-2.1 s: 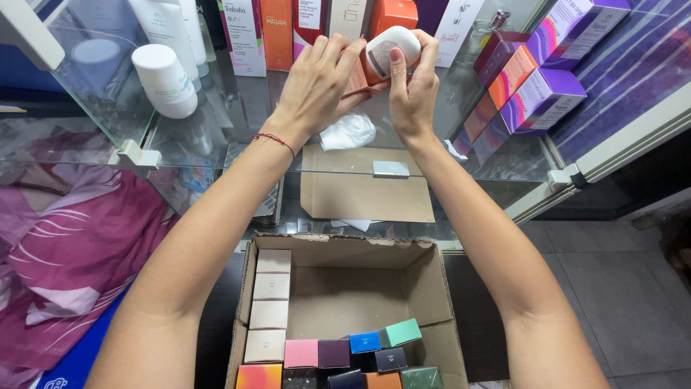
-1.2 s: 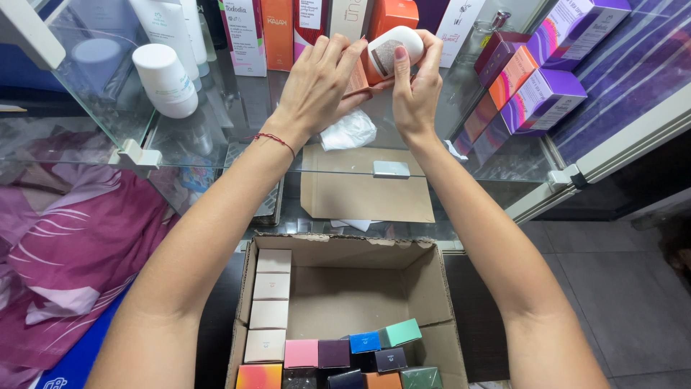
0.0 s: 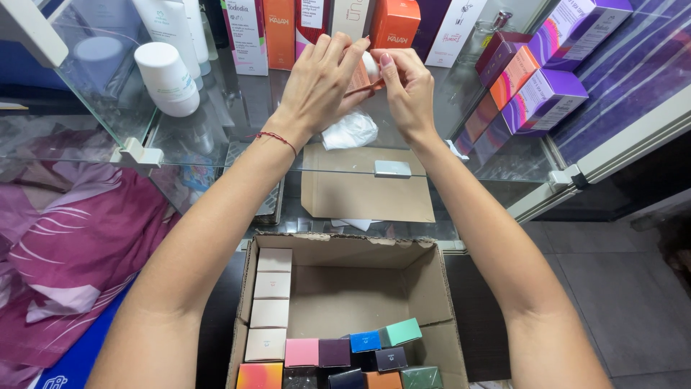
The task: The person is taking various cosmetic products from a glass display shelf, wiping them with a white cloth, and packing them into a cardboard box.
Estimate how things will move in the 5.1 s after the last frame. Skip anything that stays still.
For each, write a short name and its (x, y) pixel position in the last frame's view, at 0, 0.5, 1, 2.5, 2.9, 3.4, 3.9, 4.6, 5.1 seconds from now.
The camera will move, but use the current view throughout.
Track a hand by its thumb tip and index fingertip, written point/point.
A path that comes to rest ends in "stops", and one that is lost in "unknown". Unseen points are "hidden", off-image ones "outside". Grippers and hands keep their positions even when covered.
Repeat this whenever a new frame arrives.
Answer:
peach sunscreen carton: (358, 78) (360, 68) (360, 62) (345, 58) (339, 53) (333, 49) (339, 58) (354, 68) (338, 63)
white cloth: (350, 132) (350, 132) (350, 132) (350, 132) (350, 132) (344, 125) (401, 49) (375, 66) (351, 56)
left hand: (372, 84)/(364, 40) (375, 73)/(357, 45) (367, 76)/(354, 45) (365, 64)/(341, 27) (362, 60)/(333, 24) (354, 54)/(324, 12) (362, 75)/(334, 32) (371, 91)/(360, 50) (319, 40)/(352, 27)
right hand: (384, 55)/(371, 53) (379, 57)/(372, 51) (377, 59)/(376, 45) (353, 94)/(365, 92) (329, 129)/(341, 114) (323, 141)/(324, 123) (421, 48)/(418, 40) (379, 72)/(368, 56) (357, 77)/(338, 60)

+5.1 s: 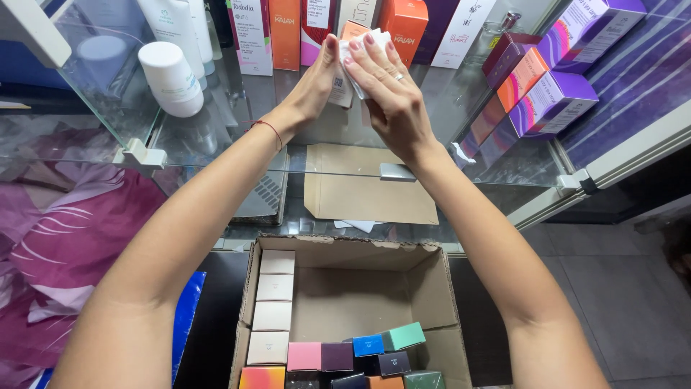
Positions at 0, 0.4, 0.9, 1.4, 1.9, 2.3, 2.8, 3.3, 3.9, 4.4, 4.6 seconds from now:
peach sunscreen carton: (347, 63) (331, 42) (348, 40) (340, 34) (359, 66) (367, 59) (330, 34) (331, 35) (347, 57) (442, 74) (455, 75)
white cloth: (361, 56) (351, 75) (362, 62) (358, 63) (369, 53) (388, 50) (362, 98) (366, 104) (371, 97) (450, 119) (466, 117)
left hand: (329, 39)/(361, 26) (327, 25)/(342, 35) (324, 16)/(376, 32) (321, 11)/(362, 23) (367, 68)/(369, 64) (383, 84)/(363, 51) (364, 57)/(321, 14) (366, 58)/(316, 22) (378, 83)/(332, 24) (354, 57)/(338, 28) (355, 58)/(341, 37)
right hand: (366, 77)/(347, 60) (346, 105)/(328, 93) (358, 88)/(335, 69) (375, 86)/(357, 60) (378, 66)/(367, 37) (389, 78)/(384, 27) (372, 85)/(349, 72) (377, 100)/(352, 94) (350, 99)/(359, 93) (437, 97)/(443, 88) (455, 96)/(457, 83)

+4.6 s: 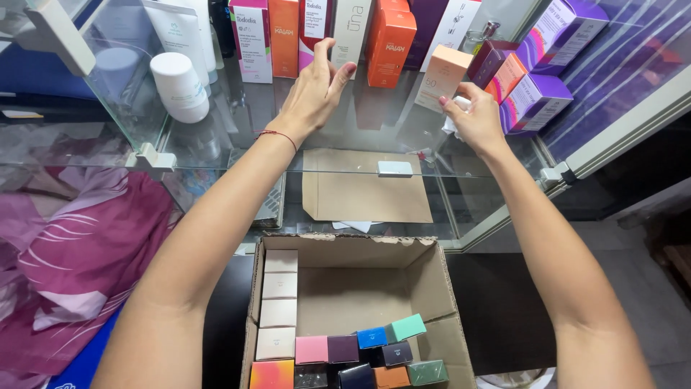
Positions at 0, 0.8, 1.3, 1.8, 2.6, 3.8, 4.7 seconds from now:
peach sunscreen carton: (443, 78) (418, 50) (424, 44) stops
white cloth: (453, 117) (428, 80) (432, 90) (418, 126) (415, 134) (426, 134) (426, 134)
mint green sunscreen carton: (408, 327) (408, 327) (408, 327) (408, 327) (408, 327) (399, 325) (398, 101)
left hand: (351, 63)/(336, 45) (351, 67)/(337, 52) (350, 66)/(338, 54) (361, 87)/(347, 64) (356, 91)/(342, 71) (353, 90)/(340, 69) (338, 79)/(322, 32)
right hand: (443, 98)/(444, 86) (406, 76)/(423, 84) (433, 66)/(442, 60) (439, 138)/(406, 119) (400, 144)/(398, 120) (412, 334)/(380, 314) (424, 113)/(432, 73)

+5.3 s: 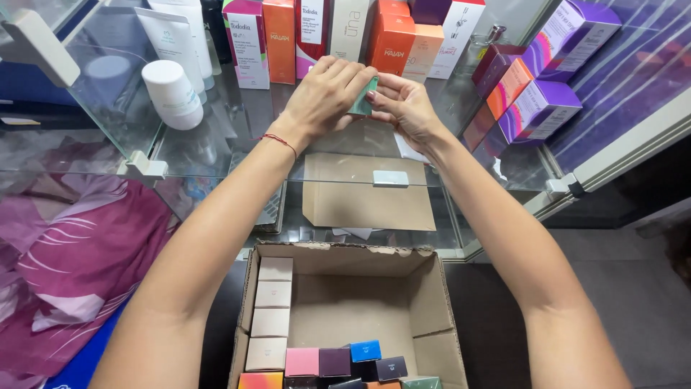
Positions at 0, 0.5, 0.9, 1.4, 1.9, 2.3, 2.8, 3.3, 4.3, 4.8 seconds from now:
mint green sunscreen carton: (362, 97) (362, 90) (364, 88) (362, 86) (356, 81) (337, 62) (336, 61) (330, 70) (338, 96) (308, 88)
white bottle with green cap: hidden hidden hidden hidden hidden hidden hidden (396, 69) (369, 105) (369, 105)
left hand: (356, 106)/(370, 73) (367, 114)/(368, 68) (375, 104)/(368, 83) (372, 102)/(370, 73) (357, 76)/(373, 66) (367, 77)/(382, 75) (368, 77)/(380, 78) (334, 69)/(353, 55) (344, 73)/(350, 65) (383, 124)/(371, 68)
right hand: (368, 94)/(362, 74) (392, 80)/(384, 63) (395, 88)/(371, 93) (375, 86)/(378, 102) (365, 92)/(366, 91) (367, 97)/(367, 89) (370, 91)/(368, 86) (419, 61)/(417, 59) (405, 66)/(397, 55) (424, 159)/(419, 144)

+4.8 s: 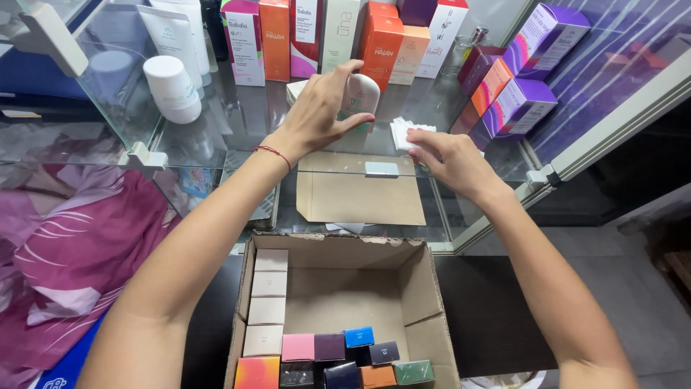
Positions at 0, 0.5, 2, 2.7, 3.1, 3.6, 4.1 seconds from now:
white cloth: (409, 134) (409, 126) (344, 95) (339, 89) (349, 65) (355, 67) hidden
white bottle with green cap: (361, 102) (360, 106) (348, 77) (356, 76) (351, 85) (357, 80) (357, 90)
left hand: (373, 120)/(361, 66) (368, 123)/(367, 76) (343, 60)/(358, 69) (330, 43)/(374, 76) (354, 60)/(368, 74) (335, 41)/(379, 57) (352, 58)/(386, 74)
right hand: (413, 153)/(408, 139) (414, 122)/(412, 117) (349, 115)/(336, 112) (347, 111)/(332, 101) (359, 98)/(348, 77) (366, 88)/(353, 72) (363, 89)/(347, 73)

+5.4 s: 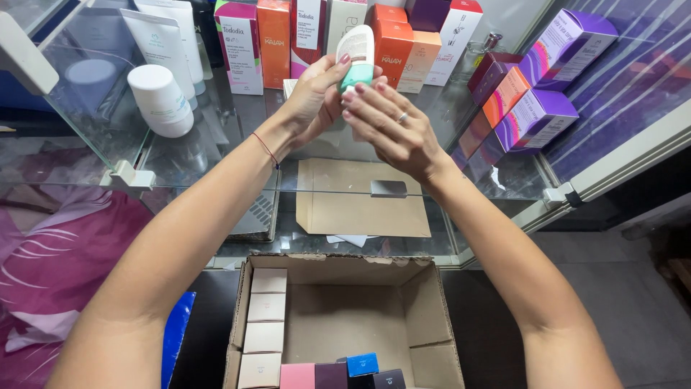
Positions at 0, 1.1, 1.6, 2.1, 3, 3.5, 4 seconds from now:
white cloth: (353, 99) (382, 106) (404, 98) (409, 138) (400, 131) stops
mint green sunscreen carton: (293, 90) (293, 90) (293, 90) (293, 90) (345, 108) (346, 103) (346, 91)
white bottle with green cap: (355, 58) (366, 73) (356, 53) (378, 97) (398, 79) stops
left hand: (350, 58)/(365, 58) (363, 75)/(373, 69) (350, 57)/(363, 45) (374, 110)/(364, 67) (352, 122)/(338, 88) (337, 119)/(358, 80) (334, 92)/(365, 61)
right hand: (358, 123)/(342, 113) (352, 133)/(333, 124) (365, 117)/(352, 111) (411, 93)/(388, 74) (404, 84)/(410, 78) (415, 83)/(417, 69) (415, 83)/(413, 71)

